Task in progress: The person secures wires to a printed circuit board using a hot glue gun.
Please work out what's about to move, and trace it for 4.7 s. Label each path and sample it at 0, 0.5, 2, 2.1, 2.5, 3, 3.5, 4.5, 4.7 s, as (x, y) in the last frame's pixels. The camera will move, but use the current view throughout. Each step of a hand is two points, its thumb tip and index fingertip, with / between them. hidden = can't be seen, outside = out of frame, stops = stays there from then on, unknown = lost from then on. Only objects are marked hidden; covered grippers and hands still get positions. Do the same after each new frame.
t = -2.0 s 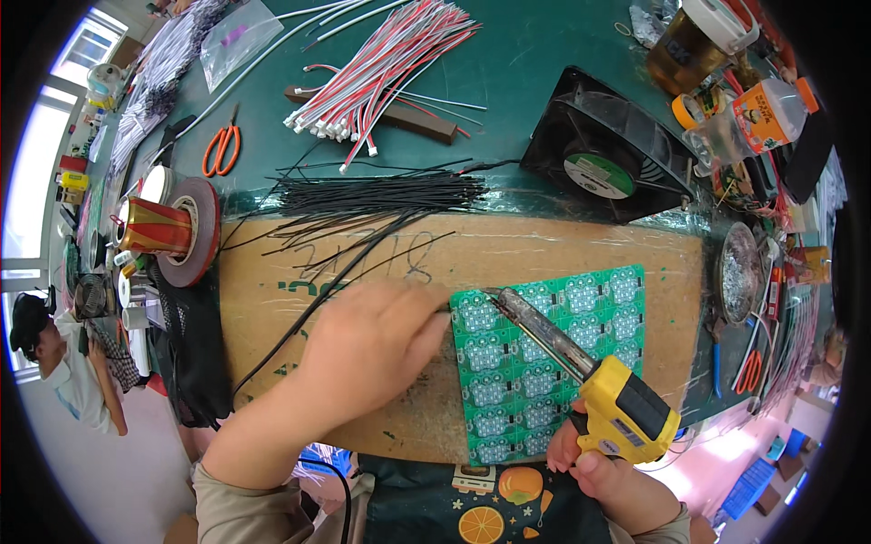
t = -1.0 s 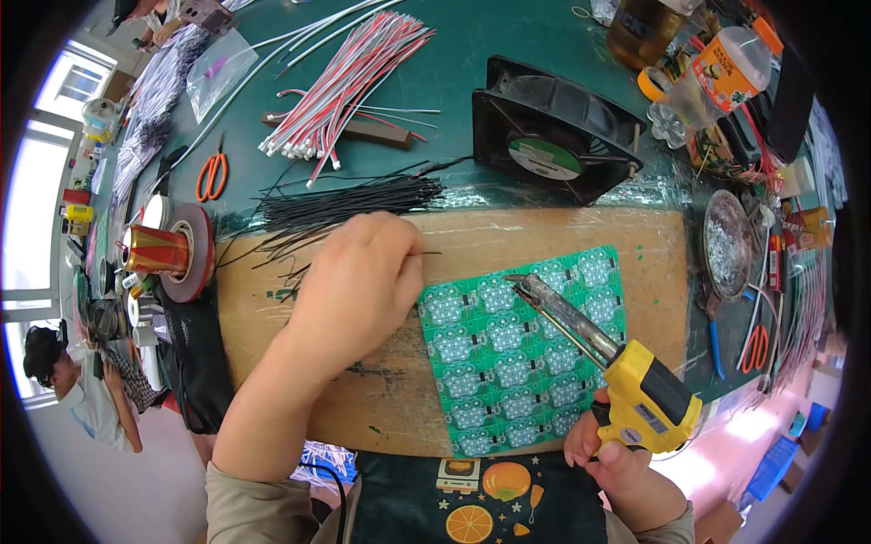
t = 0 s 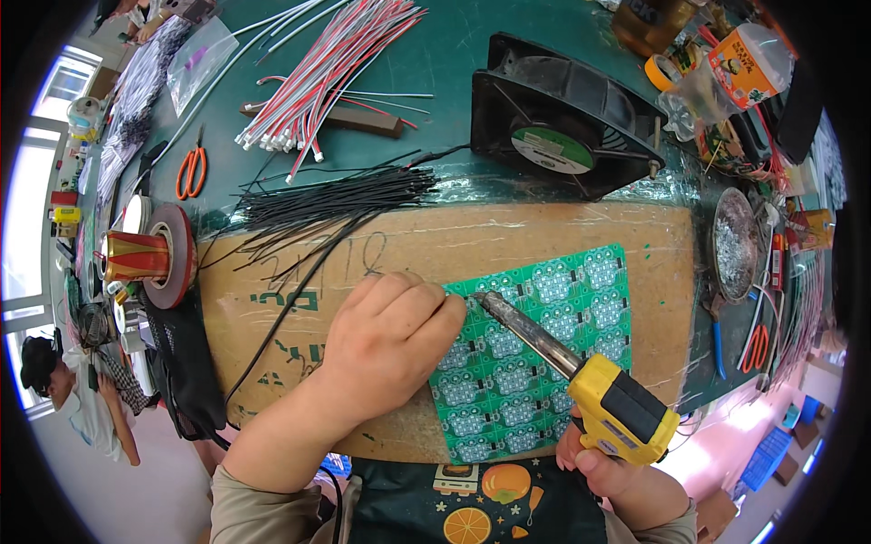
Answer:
yellow soldering gun: (591, 381) (585, 379) (602, 374) (603, 374) (598, 370) (597, 369) (602, 384) (651, 366) (634, 370)
thin black wire: (388, 324) (390, 324) hidden hidden (375, 343) (375, 343) hidden hidden hidden
thin black wire: hidden hidden hidden hidden hidden (379, 216) (430, 348) (431, 308) (437, 296)
left hand: (435, 324)/(455, 305) (436, 322)/(456, 305) (438, 316)/(450, 300) (438, 313)/(448, 297) (363, 222)/(359, 197) (368, 229)/(377, 209) (433, 370)/(455, 339) (477, 309)/(512, 288) (487, 313)/(509, 283)
right hand: (564, 464)/(569, 407) (563, 460)/(568, 412) (576, 459)/(576, 391) (576, 459)/(576, 391) (570, 454)/(573, 390) (565, 454)/(572, 390) (565, 474)/(571, 404) (623, 465)/(617, 380) (607, 462)/(607, 389)

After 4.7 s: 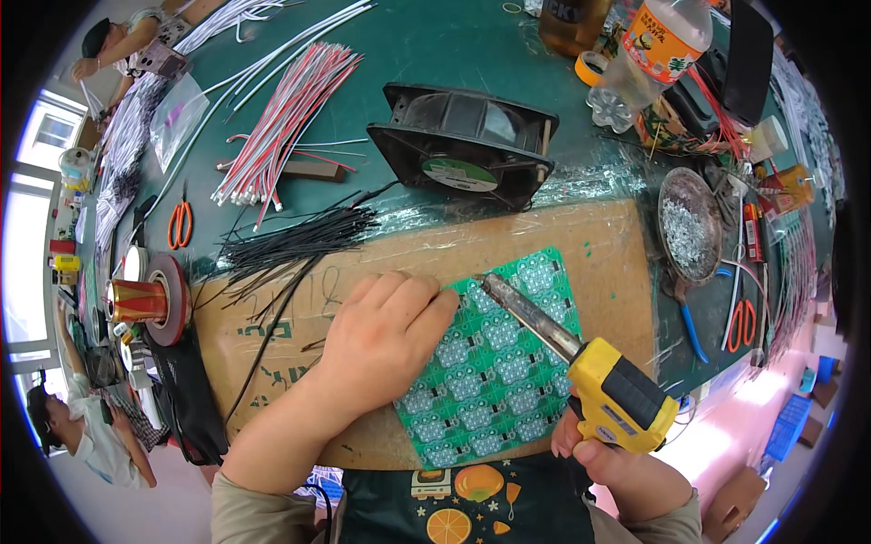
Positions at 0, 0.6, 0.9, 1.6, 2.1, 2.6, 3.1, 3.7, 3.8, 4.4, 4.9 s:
yellow soldering gun: (591, 366) (585, 377) (585, 375) (581, 374) (574, 374) (573, 373) (575, 374) (580, 373) (583, 372) (571, 371) (580, 372)
right hand: (571, 459)/(568, 388) (567, 449)/(570, 448) (570, 448)/(571, 449) (562, 455)/(565, 396) (556, 452)/(559, 405) (556, 450)/(559, 403) (559, 452)/(561, 401) (563, 450)/(564, 412) (574, 443)/(566, 436) (558, 448)/(560, 400) (563, 449)/(564, 410)

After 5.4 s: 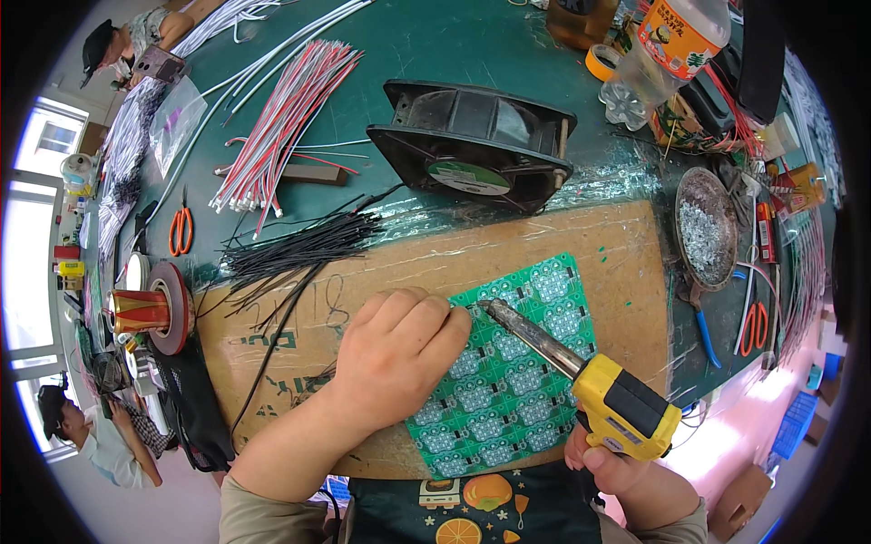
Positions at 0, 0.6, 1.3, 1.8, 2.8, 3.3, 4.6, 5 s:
yellow soldering gun: (596, 379) (592, 377) (604, 373) (608, 368) (621, 366) (613, 363) (634, 360) (633, 351)
thin black wire: hidden hidden hidden (416, 309) (456, 303) (456, 302) (457, 303) (445, 299)
right hand: (577, 459)/(578, 416) (572, 460)/(575, 402) (576, 458)/(579, 395) (585, 456)/(585, 390) (610, 452)/(606, 394) (604, 445)/(604, 396) (626, 446)/(615, 385) (624, 449)/(603, 400)

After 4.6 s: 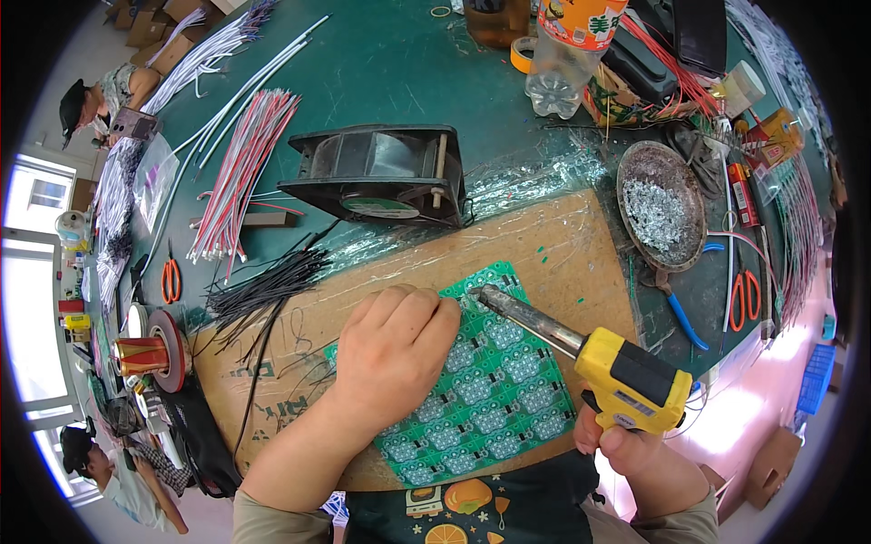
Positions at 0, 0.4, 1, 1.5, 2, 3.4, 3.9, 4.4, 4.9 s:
yellow soldering gun: (599, 356) (585, 350) (643, 353) (643, 379) (550, 402) (521, 415) (511, 389) (505, 383) (508, 407)
thin black wire: (395, 322) (384, 319) (370, 325) stops
red and white connector wire: hidden hidden (235, 234) (267, 232) (384, 383) (420, 487) (415, 476) (299, 423) (273, 397)
left hand: (437, 331)/(449, 307) (427, 325)/(443, 303) (250, 275)/(242, 260) (240, 299)/(239, 275) (436, 467)/(452, 453) (413, 510)/(405, 473) (450, 496)/(443, 482) (371, 421)/(368, 414) (328, 386)/(329, 370)
right hand: (597, 447)/(584, 383) (584, 452)/(560, 403) (614, 435)/(604, 358) (611, 466)/(609, 377) (487, 489)/(502, 450) (468, 495)/(475, 467) (474, 471)/(474, 456) (475, 462)/(476, 451) (483, 475)/(486, 452)

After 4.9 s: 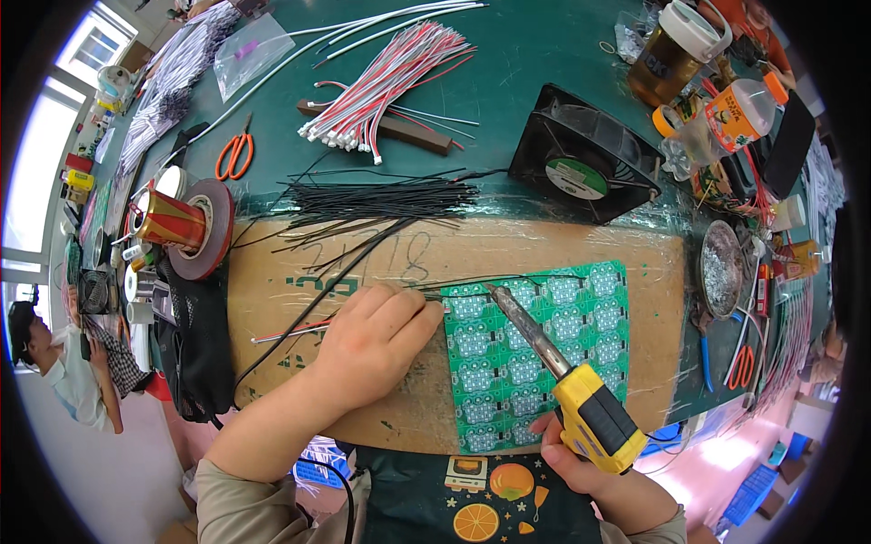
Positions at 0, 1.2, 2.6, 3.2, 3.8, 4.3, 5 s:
yellow soldering gun: (577, 389) (566, 382) (565, 380) (565, 380) (573, 380) (660, 382) (759, 370)
red and white connector wire: (347, 321) (344, 322) hidden (341, 323) (342, 323) (334, 322) (368, 322)
right hand: (536, 450)/(545, 429) (543, 454)/(548, 420) (541, 458)/(544, 419) (545, 453)/(549, 423) (549, 455)/(551, 402) (623, 452)/(624, 388) (729, 399)/(739, 369)

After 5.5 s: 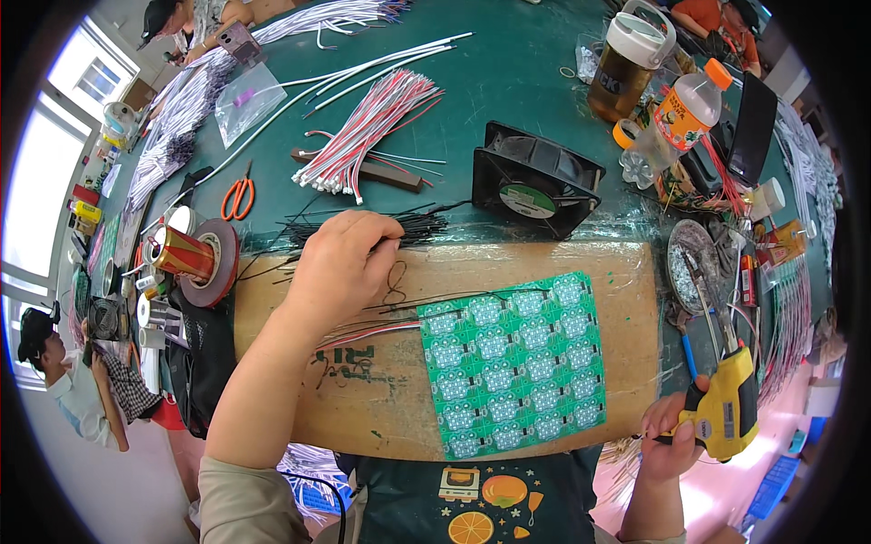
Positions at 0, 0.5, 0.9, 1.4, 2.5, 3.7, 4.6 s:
yellow soldering gun: (728, 374) (665, 399) (626, 357) (613, 393) (584, 413) (599, 400) (574, 377)
thin black wire: (399, 238) (424, 292) (456, 415) (438, 400) (392, 331) (339, 286) (339, 286)
red and white connector wire: hidden hidden hidden hidden hidden (337, 146) (440, 364)
left hand: (388, 248)/(389, 236) (414, 317)/(426, 287) (485, 443)/(510, 422) (469, 426)/(492, 402) (407, 349)/(427, 326) (302, 184)/(301, 167) (492, 426)/(498, 417)
right hand: (686, 428)/(700, 370) (613, 464)/(630, 387) (539, 433)/(560, 413) (533, 464)/(551, 431) (553, 476)/(559, 462) (576, 468)/(575, 453) (513, 453)/(531, 427)

